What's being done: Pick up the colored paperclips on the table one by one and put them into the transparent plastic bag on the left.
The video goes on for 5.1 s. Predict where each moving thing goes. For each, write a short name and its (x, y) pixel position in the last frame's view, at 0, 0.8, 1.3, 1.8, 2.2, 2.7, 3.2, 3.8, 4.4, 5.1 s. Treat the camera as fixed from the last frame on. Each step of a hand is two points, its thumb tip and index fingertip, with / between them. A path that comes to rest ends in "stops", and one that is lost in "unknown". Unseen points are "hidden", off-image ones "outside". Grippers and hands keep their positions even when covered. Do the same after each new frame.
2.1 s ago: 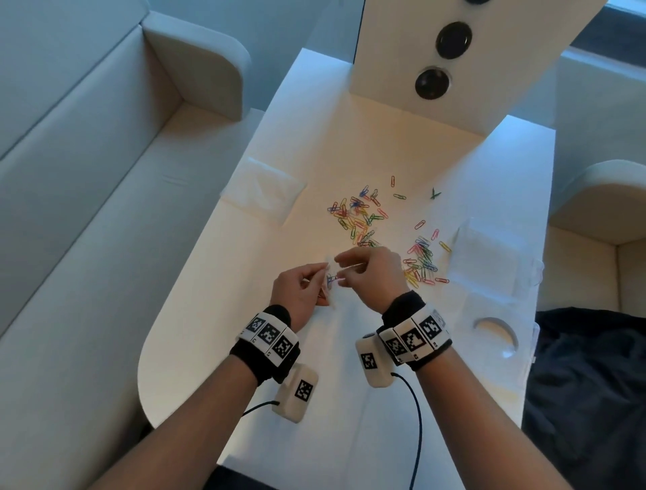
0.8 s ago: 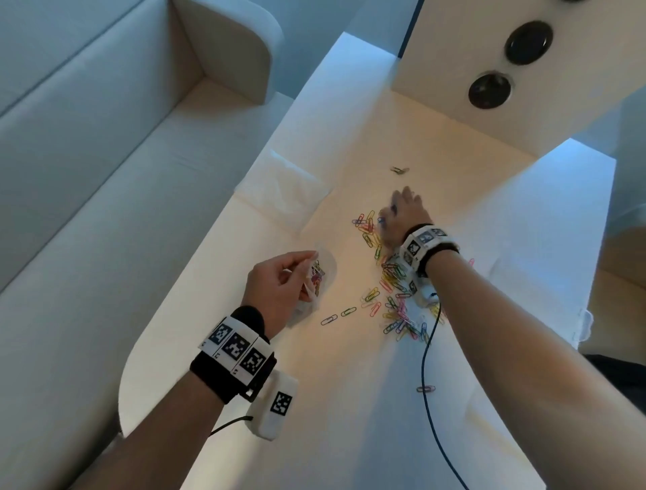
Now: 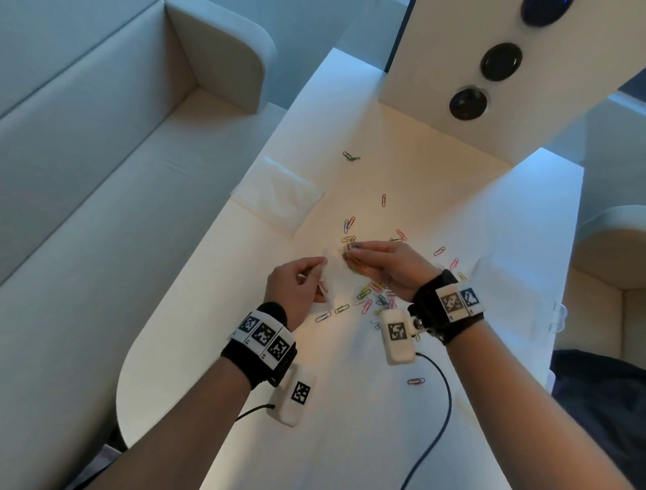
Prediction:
small clear zip bag for paperclips: (325, 284) (321, 265) (314, 277) (322, 294) (332, 304) (324, 303) (324, 298) (310, 305) (339, 316) (347, 319)
bunch of colored paperclips: (378, 288) (394, 271) (386, 285) (405, 295) (392, 320) (368, 303) (384, 311) (401, 301) (409, 306) (438, 299)
left hand: (319, 267)/(326, 261) (313, 243)/(321, 235) (307, 252)/(315, 243) (312, 279)/(321, 274) (326, 291)/(332, 284) (316, 287)/(325, 280) (313, 285)/(324, 278) (297, 292)/(306, 284) (332, 299)/(341, 297) (339, 300)/(349, 295)
right hand: (357, 253)/(347, 248) (348, 171)/(348, 145) (355, 213)/(358, 192) (372, 285)/(364, 280) (370, 283)/(367, 276) (352, 252)/(343, 250) (368, 243)/(371, 221) (382, 306)/(376, 302) (364, 302)/(358, 295) (356, 310)/(348, 314)

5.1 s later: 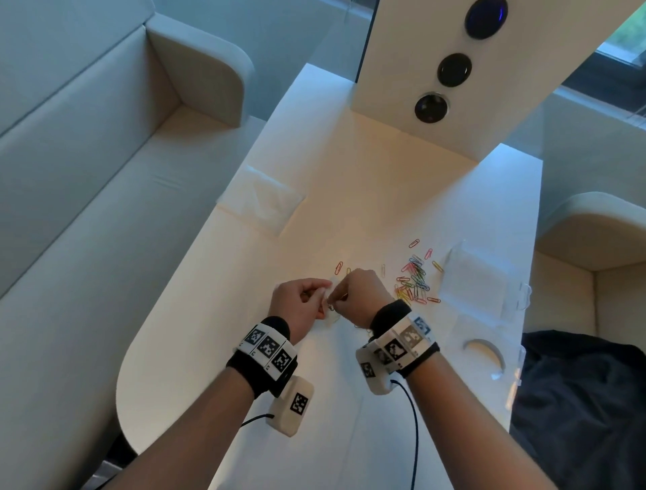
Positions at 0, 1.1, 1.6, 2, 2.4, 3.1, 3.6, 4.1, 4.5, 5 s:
small clear zip bag for paperclips: (328, 307) (333, 308) (330, 309) (332, 307) (329, 307) (330, 321) (328, 334) stops
bunch of colored paperclips: (409, 283) (371, 309) (370, 308) (370, 308) (370, 308) (367, 308) (365, 316) (367, 317) (367, 317) (353, 303)
left hand: (320, 290)/(329, 286) (322, 297)/(333, 292) (323, 298)/(332, 295) (320, 296)/(329, 292) (318, 296)/(327, 291) (320, 310)/(329, 306) (319, 324)/(327, 319) (321, 316)/(328, 318) (315, 318)/(323, 320) (312, 320)/(320, 321)
right hand: (336, 298)/(329, 303) (391, 300)/(390, 297) (338, 300)/(336, 298) (381, 255)/(383, 243) (396, 252)/(414, 239) (376, 327)/(385, 308) (385, 323)/(385, 315) (345, 319)/(337, 310) (394, 316)/(413, 300) (363, 314)/(356, 303)

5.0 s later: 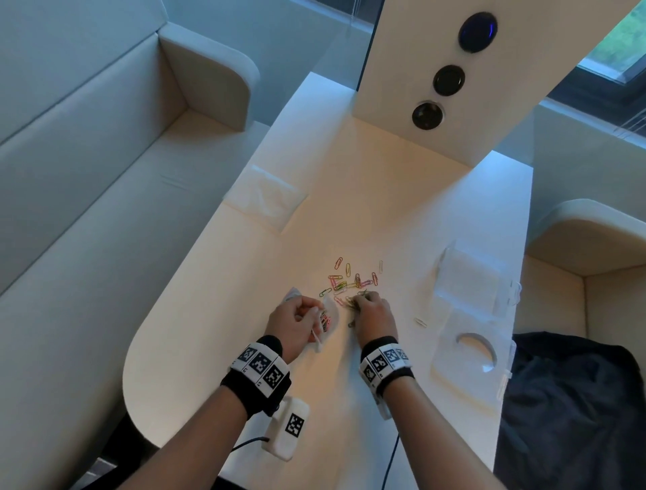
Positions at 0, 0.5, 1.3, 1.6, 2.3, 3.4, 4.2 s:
small clear zip bag for paperclips: (324, 320) (327, 321) (323, 313) (307, 306) (298, 310) (315, 316) (309, 319)
bunch of colored paperclips: (352, 290) (359, 303) (358, 303) (354, 304) (339, 297) (351, 296) (339, 298)
left hand: (313, 308)/(321, 309) (317, 308)/(325, 309) (313, 302)/(320, 304) (289, 283)/(298, 283) (291, 296)/(296, 297) (310, 300)/(314, 301) (299, 307)/(302, 307)
right hand: (361, 306)/(354, 296) (384, 306)/(378, 298) (369, 335)/(397, 311) (345, 338)/(386, 309) (360, 308)/(360, 302) (395, 305)/(411, 289) (348, 317)/(348, 312)

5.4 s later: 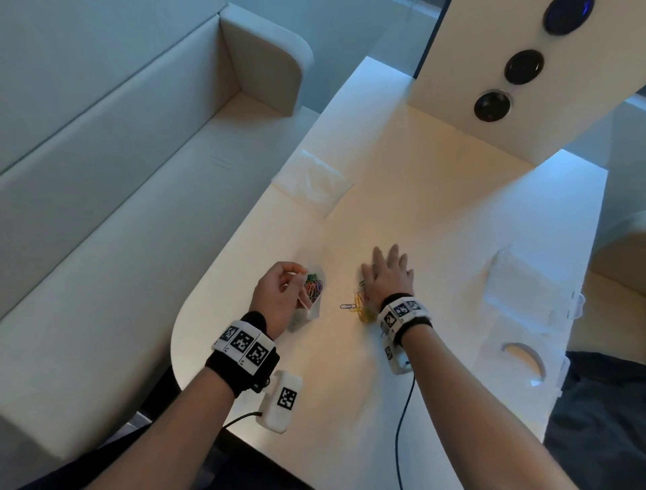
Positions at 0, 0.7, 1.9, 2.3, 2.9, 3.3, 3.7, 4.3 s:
small clear zip bag for paperclips: (309, 295) (333, 310) (321, 307) (330, 317) (345, 326) (345, 332) (340, 320) (335, 321)
bunch of colored paperclips: (362, 305) (380, 317) (394, 324) (374, 330) (359, 315) (373, 323) (383, 330) (382, 348)
left hand: (298, 275)/(303, 275) (330, 295)/(334, 296) (312, 290)/(314, 291) (323, 303)/(326, 304) (341, 310)/(345, 309) (344, 311)/(347, 311) (334, 304)/(337, 306) (328, 306)/(329, 308)
right hand: (365, 266)/(378, 249) (396, 296)/(396, 292) (340, 330)/(342, 298) (384, 337)/(371, 322) (364, 320)/(360, 315) (358, 326)/(346, 317) (393, 307)/(404, 293) (394, 371)/(388, 342)

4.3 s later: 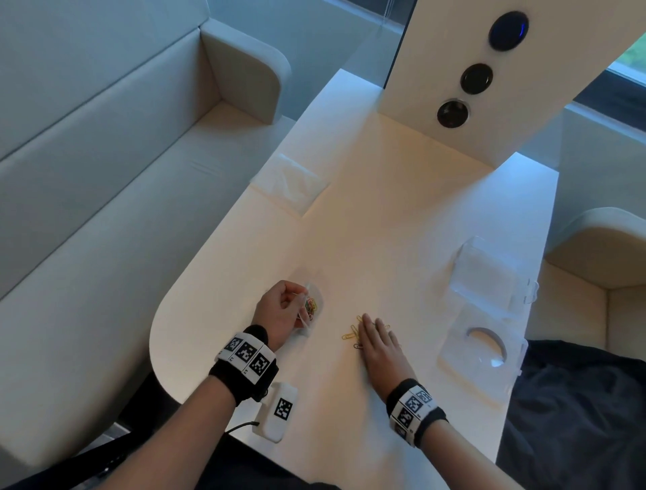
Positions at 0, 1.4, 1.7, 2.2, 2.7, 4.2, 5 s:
small clear zip bag for paperclips: (309, 308) (324, 321) (314, 314) (316, 327) (327, 335) (328, 345) (329, 346)
bunch of colored paperclips: (354, 333) (360, 337) (316, 311) (317, 326) (327, 335) (328, 345) (329, 346)
left hand: (302, 295)/(303, 296) (318, 309)/(321, 310) (306, 299)/(309, 300) (308, 313)/(312, 315) (322, 318)/(326, 319) (322, 334)/(323, 334) (323, 330)/(327, 332)
right hand: (368, 358)/(363, 331) (364, 336)/(379, 317) (365, 366)/(355, 335) (369, 332)/(372, 343) (343, 322)/(342, 320) (385, 366)/(377, 360) (345, 348)/(344, 341)

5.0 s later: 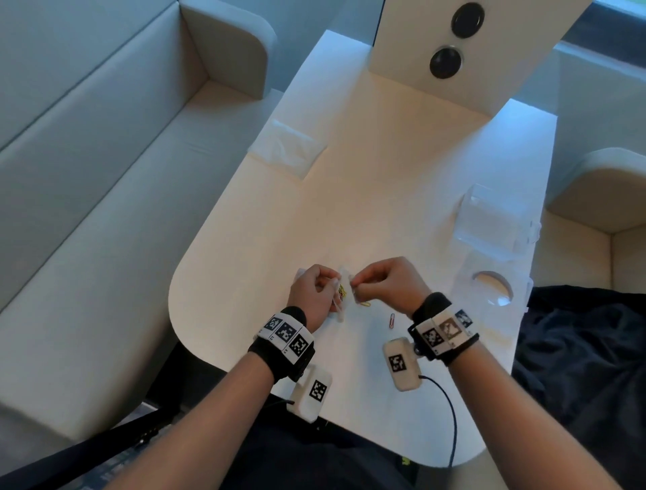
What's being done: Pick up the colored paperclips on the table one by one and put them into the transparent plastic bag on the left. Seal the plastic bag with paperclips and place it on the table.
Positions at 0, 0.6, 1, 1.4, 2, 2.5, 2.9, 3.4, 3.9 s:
small clear zip bag for paperclips: (340, 294) (331, 292) (331, 305) (333, 312) (338, 306) (339, 294) (350, 296) (360, 280) (332, 260)
bunch of colored paperclips: (340, 294) (330, 292) (331, 305) (333, 312) (338, 306) (339, 297) (350, 306) (360, 286) (332, 264)
left hand: (334, 279)/(337, 281) (324, 278)/(328, 278) (322, 291)/(326, 292) (325, 296)/(327, 298) (330, 288)/(334, 290) (330, 276)/(326, 273) (365, 265)/(367, 261) (357, 256)/(351, 259) (310, 221)/(308, 217)
right hand: (356, 291)/(354, 285) (381, 313)/(354, 293) (420, 356)/(397, 337) (397, 329)/(393, 335) (348, 297)/(354, 294) (356, 291)/(355, 288) (365, 273)/(364, 276) (372, 265)/(369, 269) (363, 243)/(356, 244)

